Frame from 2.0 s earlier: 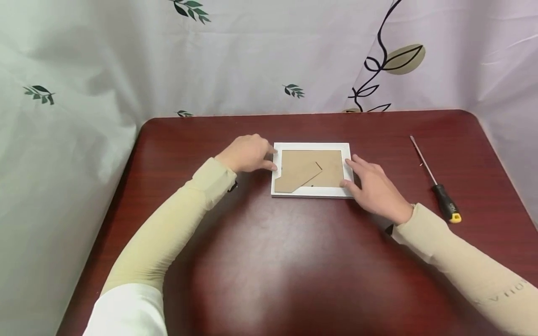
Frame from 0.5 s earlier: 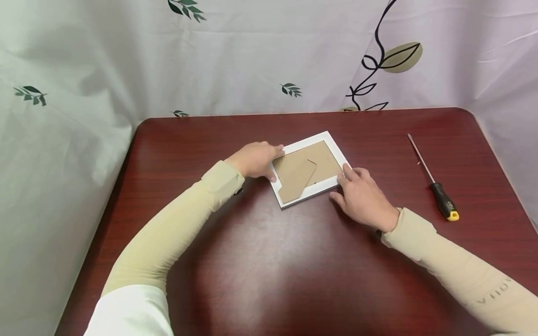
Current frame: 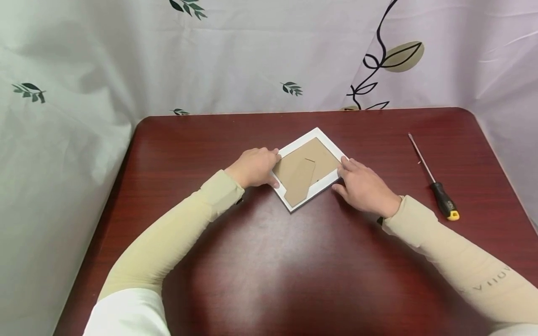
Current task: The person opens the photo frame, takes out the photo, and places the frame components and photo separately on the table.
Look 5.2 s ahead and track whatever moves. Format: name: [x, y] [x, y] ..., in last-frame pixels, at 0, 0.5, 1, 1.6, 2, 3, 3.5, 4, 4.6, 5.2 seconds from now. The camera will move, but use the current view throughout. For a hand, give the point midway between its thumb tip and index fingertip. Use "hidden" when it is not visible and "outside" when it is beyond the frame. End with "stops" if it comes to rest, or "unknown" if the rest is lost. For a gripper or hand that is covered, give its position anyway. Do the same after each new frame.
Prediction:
left hand: [274, 174] [273, 183] [279, 197] [289, 201] [297, 205] [271, 178] [273, 179] [273, 178] [275, 173] [279, 166]
right hand: [336, 180] [334, 176] [332, 173] [324, 161] [321, 155] [321, 155] [315, 159] [315, 160] [318, 164] [322, 161]

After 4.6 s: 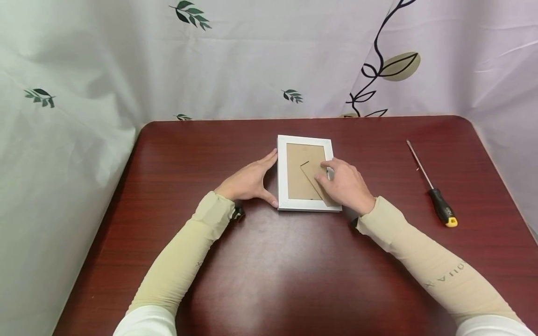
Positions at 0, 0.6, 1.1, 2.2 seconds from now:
wooden picture frame: [308, 174] [309, 168] [309, 165] [315, 163]
left hand: [275, 178] [279, 171] [286, 163] [307, 149]

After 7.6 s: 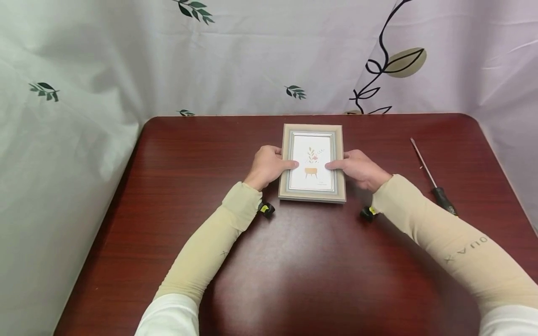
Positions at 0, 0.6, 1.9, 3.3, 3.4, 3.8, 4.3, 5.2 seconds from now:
wooden picture frame: [313, 162] [312, 164] [301, 162] [226, 160] stops
left hand: [288, 159] [288, 167] [276, 162] [196, 158] stops
right hand: [324, 164] [327, 166] [326, 153] [333, 162] [335, 162] [331, 168] [325, 173] [324, 181]

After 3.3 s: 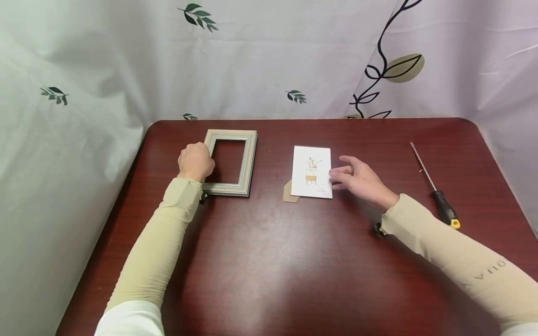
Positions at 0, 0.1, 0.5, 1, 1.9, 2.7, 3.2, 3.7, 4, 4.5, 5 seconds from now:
brown backing board with stand: [293, 189] [293, 189] [293, 189] [293, 189] [293, 189] [293, 189] [293, 189] [293, 189] [293, 189] [297, 174] [297, 177]
left hand: [199, 160] [198, 161] [196, 159] [195, 159] [195, 160] [207, 145] [263, 149] [302, 172] [304, 176] stops
right hand: [334, 164] [335, 165] [331, 170] [326, 175] [324, 184] [330, 184] [331, 183] [321, 178] [320, 181] [323, 180] [330, 180]

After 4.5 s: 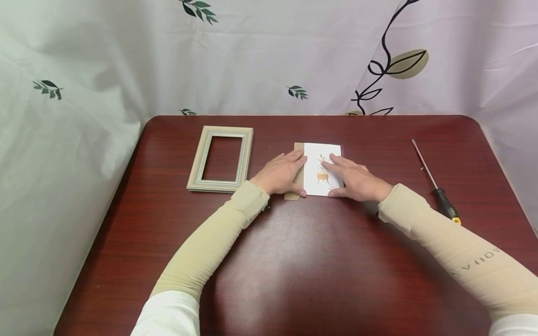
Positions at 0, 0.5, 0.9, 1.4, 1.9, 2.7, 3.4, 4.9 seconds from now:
clear plastic sheet: [324, 170] [334, 169] [342, 170] [353, 171] [369, 171] [388, 168] [394, 167] [394, 167]
right hand: [324, 178] [331, 177] [338, 179] [350, 181] [370, 182] [389, 179] [344, 163] [320, 175]

